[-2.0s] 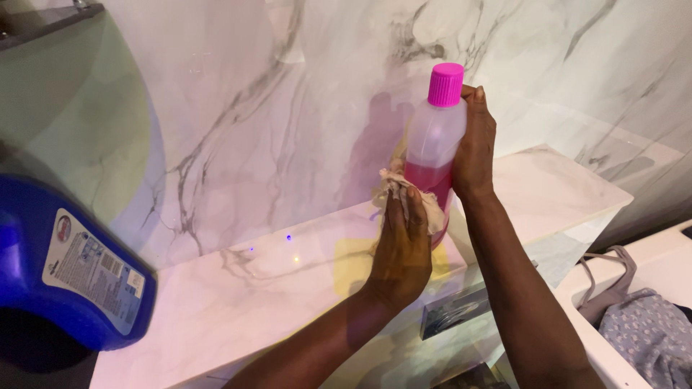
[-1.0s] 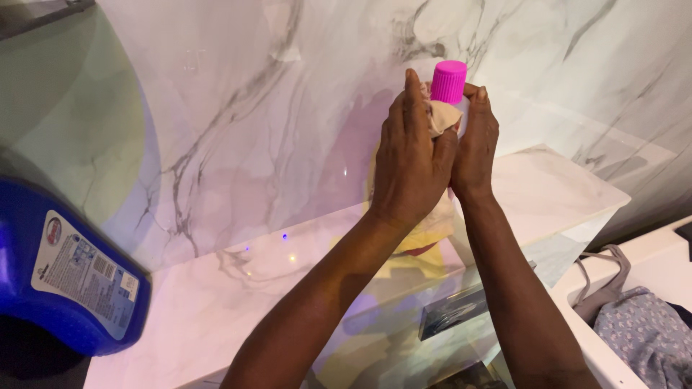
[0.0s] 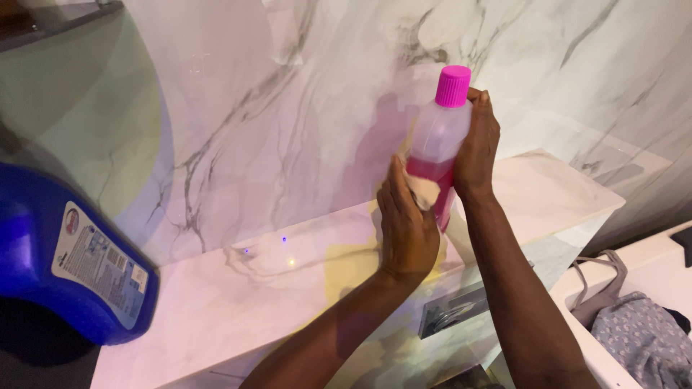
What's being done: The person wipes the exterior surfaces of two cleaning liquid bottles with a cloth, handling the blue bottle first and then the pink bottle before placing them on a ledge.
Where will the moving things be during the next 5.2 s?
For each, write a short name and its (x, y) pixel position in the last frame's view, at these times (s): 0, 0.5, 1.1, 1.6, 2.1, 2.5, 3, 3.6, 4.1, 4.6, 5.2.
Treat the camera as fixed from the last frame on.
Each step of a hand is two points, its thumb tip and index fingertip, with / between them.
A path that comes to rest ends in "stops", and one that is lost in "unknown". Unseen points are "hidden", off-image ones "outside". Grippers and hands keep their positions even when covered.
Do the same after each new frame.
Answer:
beige cloth: (419, 191) (419, 180) (412, 212) (405, 238) (385, 202) (420, 198) (458, 191) (432, 262) (525, 240) (471, 128) (466, 148)
left hand: (425, 208)/(393, 158) (428, 196)/(390, 145) (423, 233)/(388, 185) (407, 263)/(402, 220) (385, 231)/(372, 174) (429, 233)/(424, 160) (418, 232)/(422, 192) (443, 225)/(449, 236) (539, 273)/(529, 236) (473, 184)/(415, 101) (463, 185)/(414, 113)
right hand: (488, 96)/(452, 97) (486, 96)/(452, 96) (484, 94)/(449, 94) (484, 94)/(444, 96) (492, 103)/(493, 74) (438, 231)/(433, 205) (519, 169)/(516, 168) (480, 255)/(462, 235) (556, 227)/(554, 199) (453, 112)/(446, 90) (425, 92)/(445, 82)

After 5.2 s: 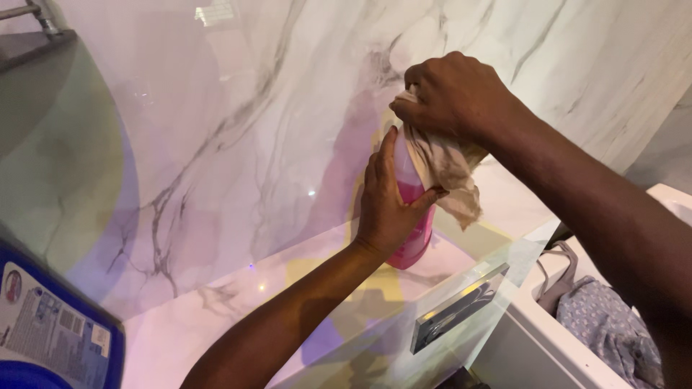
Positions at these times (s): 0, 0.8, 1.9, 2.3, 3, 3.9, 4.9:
beige cloth: (441, 158) (447, 156) (441, 145) (448, 157) (444, 149) (405, 171) (404, 153)
left hand: (443, 194)/(390, 128) (435, 195)/(389, 134) (435, 205)/(389, 138) (434, 207)/(389, 137) (420, 211)/(389, 136) (433, 207)/(401, 159) (428, 209)/(404, 164)
right hand: (398, 108)/(414, 97) (401, 115)/(420, 109) (423, 113)/(429, 75) (441, 140)/(454, 100) (434, 155)/(444, 122) (401, 213)/(398, 185) (406, 189)/(402, 158)

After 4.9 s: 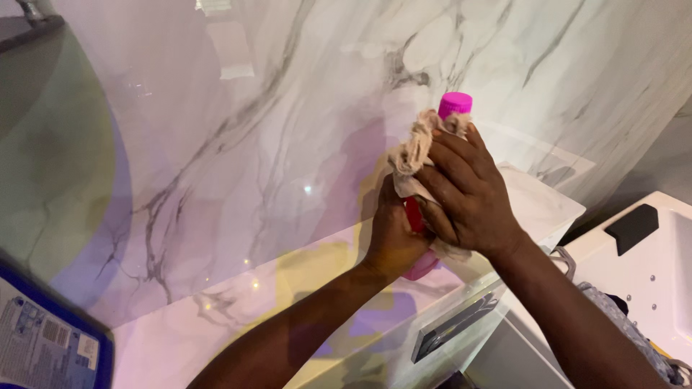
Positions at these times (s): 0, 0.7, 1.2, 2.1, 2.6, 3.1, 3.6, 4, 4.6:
pink cleaning liquid bottle: (430, 191) (430, 190) (432, 189) (428, 182) stops
beige cloth: (422, 162) (422, 161) (426, 160) (466, 166) (439, 166) (455, 188) (433, 168) (443, 163) (454, 207)
left hand: (439, 220)/(418, 172) (441, 217)/(419, 171) (438, 218)/(420, 165) (429, 218)/(419, 162) (416, 223)/(411, 164) (415, 220)/(410, 158) (415, 218)/(408, 160) (413, 218)/(406, 153) (414, 222)/(413, 158)
right hand: (421, 201)/(419, 167) (415, 208)/(420, 179) (425, 204)/(423, 173) (459, 171)/(475, 134) (419, 197)/(425, 156) (461, 165)/(482, 126) (408, 200)/(414, 163) (422, 188)/(434, 147) (484, 153)/(478, 128)

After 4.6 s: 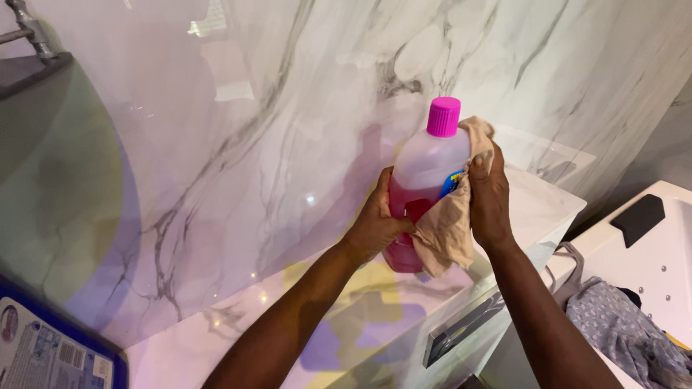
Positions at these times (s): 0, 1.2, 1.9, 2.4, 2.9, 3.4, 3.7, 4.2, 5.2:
pink cleaning liquid bottle: (425, 187) (430, 190) (429, 185) (429, 188) (423, 189) (425, 190) (426, 188) (421, 186) (411, 181)
beige cloth: (454, 211) (448, 243) (444, 239) (448, 238) (451, 185) (444, 197) (433, 215) (431, 186) (437, 184)
left hand: (416, 227)/(411, 164) (418, 223)/(410, 164) (418, 223)/(408, 166) (416, 225)/(409, 169) (411, 225)/(401, 163) (411, 227)/(408, 165) (421, 213)/(407, 163) (408, 222)/(394, 160) (404, 216)/(395, 160)
right hand: (480, 157)/(474, 131) (474, 190)/(471, 164) (467, 200)/(474, 167) (462, 196)/(475, 162) (433, 191)/(465, 144) (420, 227)/(417, 192) (423, 245)/(418, 215) (417, 208)/(413, 178) (411, 209)/(421, 164)

